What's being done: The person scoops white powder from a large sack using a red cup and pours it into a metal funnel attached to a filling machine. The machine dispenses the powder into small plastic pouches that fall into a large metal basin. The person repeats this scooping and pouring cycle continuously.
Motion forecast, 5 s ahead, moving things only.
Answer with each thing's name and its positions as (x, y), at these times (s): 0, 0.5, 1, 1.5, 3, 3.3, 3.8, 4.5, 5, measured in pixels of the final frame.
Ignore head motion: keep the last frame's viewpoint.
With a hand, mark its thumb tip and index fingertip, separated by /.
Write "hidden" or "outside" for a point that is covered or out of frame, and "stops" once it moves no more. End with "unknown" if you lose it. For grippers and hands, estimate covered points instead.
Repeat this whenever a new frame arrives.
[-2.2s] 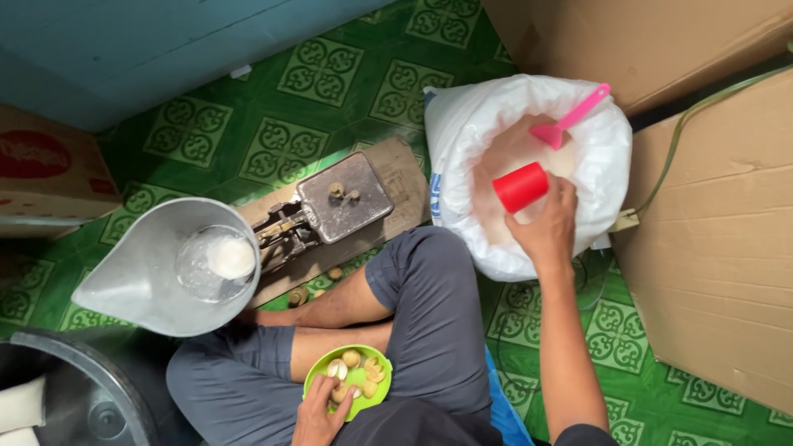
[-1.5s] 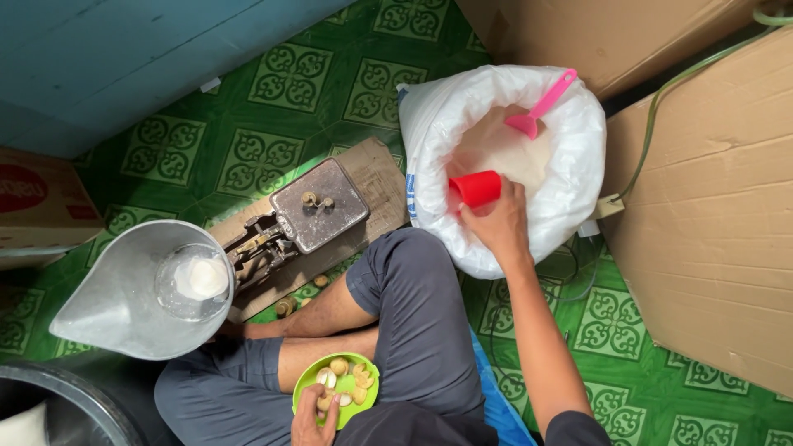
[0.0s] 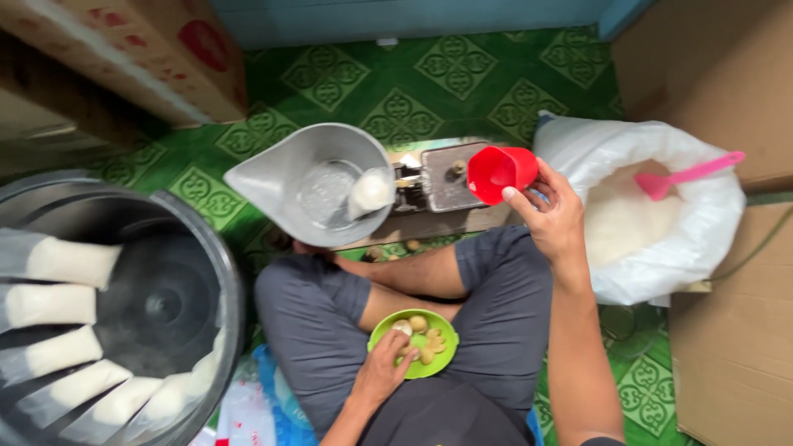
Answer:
red plastic cup: (501, 173) (403, 166) (387, 164) (382, 166) (459, 175) (568, 188) (625, 212) (609, 216) (650, 213)
left hand: (415, 351)/(409, 346) (413, 351)/(405, 348) (412, 351)/(398, 354) (411, 350)/(394, 357) (409, 354)/(405, 342) (412, 354)/(408, 345) (408, 351)/(404, 344) (418, 350)/(409, 345) (403, 337)/(406, 332)
right hand: (508, 190)/(527, 159) (400, 199)/(431, 141) (387, 200)/(409, 144) (385, 200)/(403, 144) (461, 196)/(489, 163) (568, 207)/(603, 184) (601, 230)/(654, 210) (590, 227)/(627, 211) (652, 225)/(675, 219)

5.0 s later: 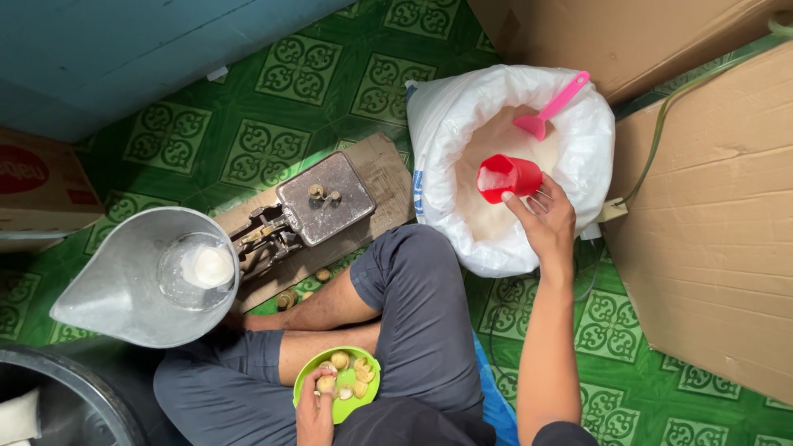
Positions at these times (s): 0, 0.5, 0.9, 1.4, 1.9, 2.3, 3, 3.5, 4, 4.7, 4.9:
red plastic cup: (508, 178) (475, 185) (410, 200) (320, 233) (267, 244) (220, 258) (177, 264) (170, 268) (169, 268) stops
small round tan fruit: (326, 384) (325, 382) (320, 380) (289, 398) (270, 409) (282, 416) (310, 417) (317, 413) (315, 413) (314, 409) (313, 407)
left hand: (326, 383)/(331, 374) (330, 383)/(331, 369) (329, 383)/(322, 369) (296, 400)/(288, 384) (269, 415)/(276, 393) (274, 422)/(290, 401) (315, 418)/(318, 408) (328, 410)/(321, 407) (326, 409)/(317, 409) (326, 406)/(313, 412) (327, 405)/(308, 417)
right hand: (507, 195)/(539, 172) (477, 202)/(501, 174) (417, 221)/(436, 183) (323, 259)/(344, 206) (270, 276)/(292, 210) (229, 288)/(233, 226) (196, 295)/(181, 235) (192, 299)/(170, 242) (192, 299)/(168, 243) (193, 297)/(163, 246) (192, 297)/(159, 249)

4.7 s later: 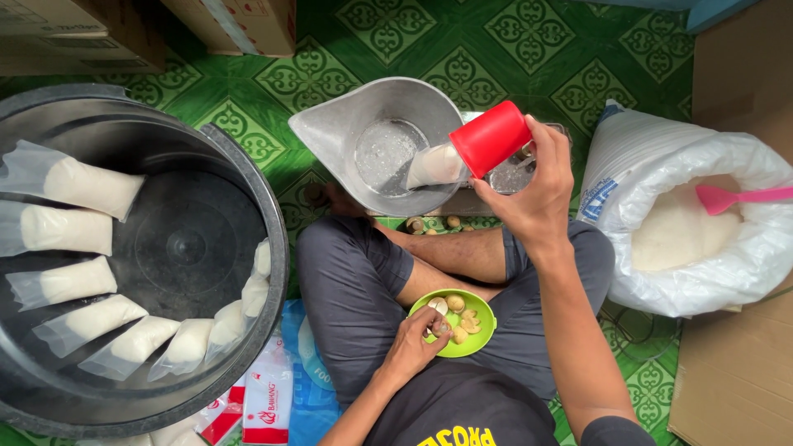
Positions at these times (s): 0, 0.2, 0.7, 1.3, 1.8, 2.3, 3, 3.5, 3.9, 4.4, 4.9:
red plastic cup: (489, 139) (489, 139) (494, 139) (523, 154) (620, 180) (734, 225) (683, 221) (681, 221) (718, 224) (728, 228) (721, 222)
small round tan fruit: (439, 328) (439, 326) (435, 324) (447, 310) (454, 327) (432, 327) (410, 338) (413, 339) (414, 332) (410, 322) (422, 318)
left hand: (450, 332)/(439, 331) (451, 331)/(433, 333) (453, 330)/(425, 333) (462, 318)/(428, 330) (463, 334)/(456, 321) (433, 332)/(438, 327) (406, 341)/(411, 338) (407, 341)/(416, 340) (408, 344)/(419, 340) (416, 334)/(411, 327) (418, 326)/(420, 319)
right hand: (478, 175)/(528, 117) (477, 174)/(527, 117) (478, 175)/(533, 121) (511, 184)/(560, 139) (615, 207)/(653, 173) (707, 238)/(769, 232) (654, 235)/(713, 219) (659, 231)/(704, 221) (719, 236)/(739, 230) (741, 244)/(740, 232) (733, 240)/(736, 222)

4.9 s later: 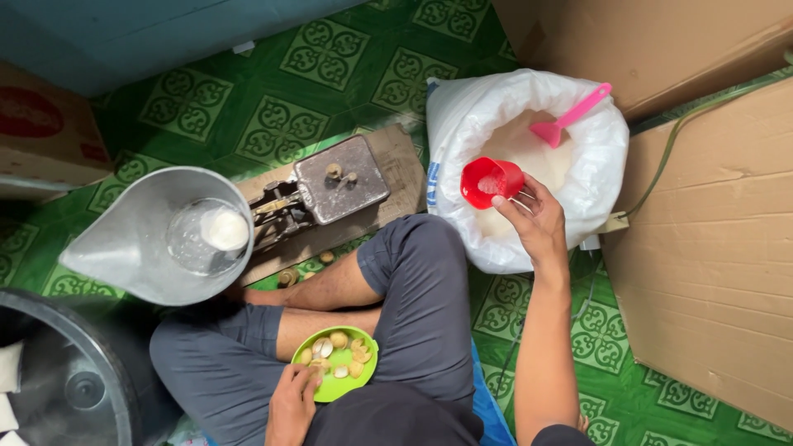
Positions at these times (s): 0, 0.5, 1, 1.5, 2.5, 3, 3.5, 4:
red plastic cup: (492, 182) (436, 187) (321, 203) (247, 209) (223, 210) (224, 208) (301, 194) (486, 174)
left hand: (314, 379)/(317, 370) (304, 392)/(314, 377) (306, 385)/(307, 377) (308, 388)/(305, 384) (303, 390)/(302, 386) (298, 391)/(297, 382) (297, 393)/(296, 389) (305, 388)/(303, 384)
right hand: (497, 199)/(515, 172) (435, 209)/(456, 173) (310, 236)/(329, 182) (227, 251)/(239, 186) (215, 255)/(198, 197) (208, 254)/(206, 192) (285, 226)/(310, 177) (468, 194)/(518, 168)

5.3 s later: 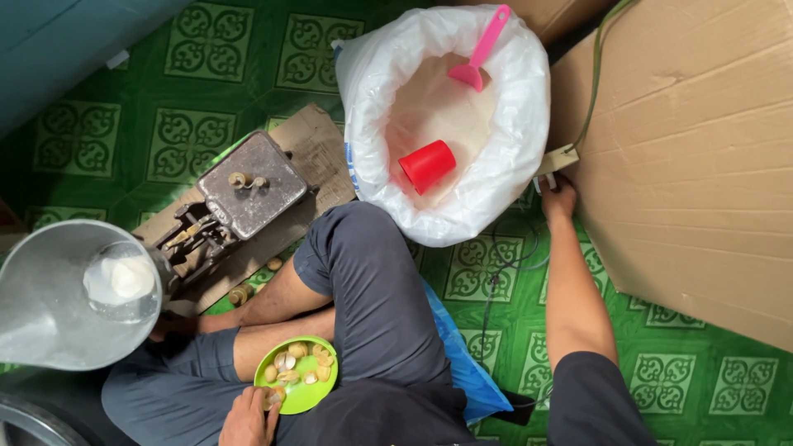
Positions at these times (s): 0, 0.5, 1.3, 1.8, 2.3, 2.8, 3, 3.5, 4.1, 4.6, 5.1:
red plastic cup: (428, 166) (428, 166) (428, 166) (428, 166) (422, 151) (425, 155) (432, 145) (378, 157) (174, 244) (93, 273) (72, 279)
small round tan fruit: (275, 396) (278, 395) (276, 392) (279, 383) (277, 396) (285, 394) (288, 390) (282, 382) (277, 389) (291, 380) (289, 385)
white charger plug: (545, 181) (547, 186) (538, 212) stops
left hand: (280, 404)/(271, 402) (285, 403)/(276, 399) (281, 406)/(279, 395) (271, 399)/(278, 383) (282, 398)/(279, 402) (291, 403)/(285, 399) (291, 399)/(289, 397) (281, 406)/(285, 398) (277, 405)/(273, 410) (285, 391)/(285, 390) (281, 400)/(283, 390)
right hand: (543, 175)/(549, 172) (545, 177)/(559, 173) (542, 211)/(569, 204) (426, 171)/(444, 142) (405, 178)/(426, 134) (410, 166)/(441, 137) (430, 154)/(454, 132) (376, 169)/(398, 142) (158, 267)/(173, 216) (75, 308)/(73, 252) (78, 320)/(31, 264)

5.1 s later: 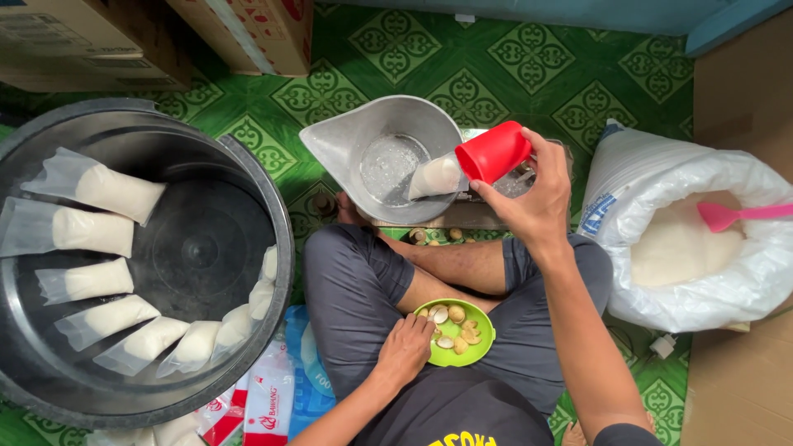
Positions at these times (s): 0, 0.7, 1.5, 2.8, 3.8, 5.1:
red plastic cup: (492, 152) (485, 151) (485, 151) (483, 152) (484, 152) (502, 165)
left hand: (418, 339)/(428, 332) (425, 342)/(429, 337) (424, 344)/(432, 331) (425, 341)/(433, 334) (426, 341)/(428, 338) (428, 326)/(427, 317)
right hand: (475, 181)/(523, 130) (470, 184)/(515, 126) (469, 183)/(512, 127) (468, 185)/(510, 129) (469, 183)/(513, 128) (491, 189)/(540, 139)

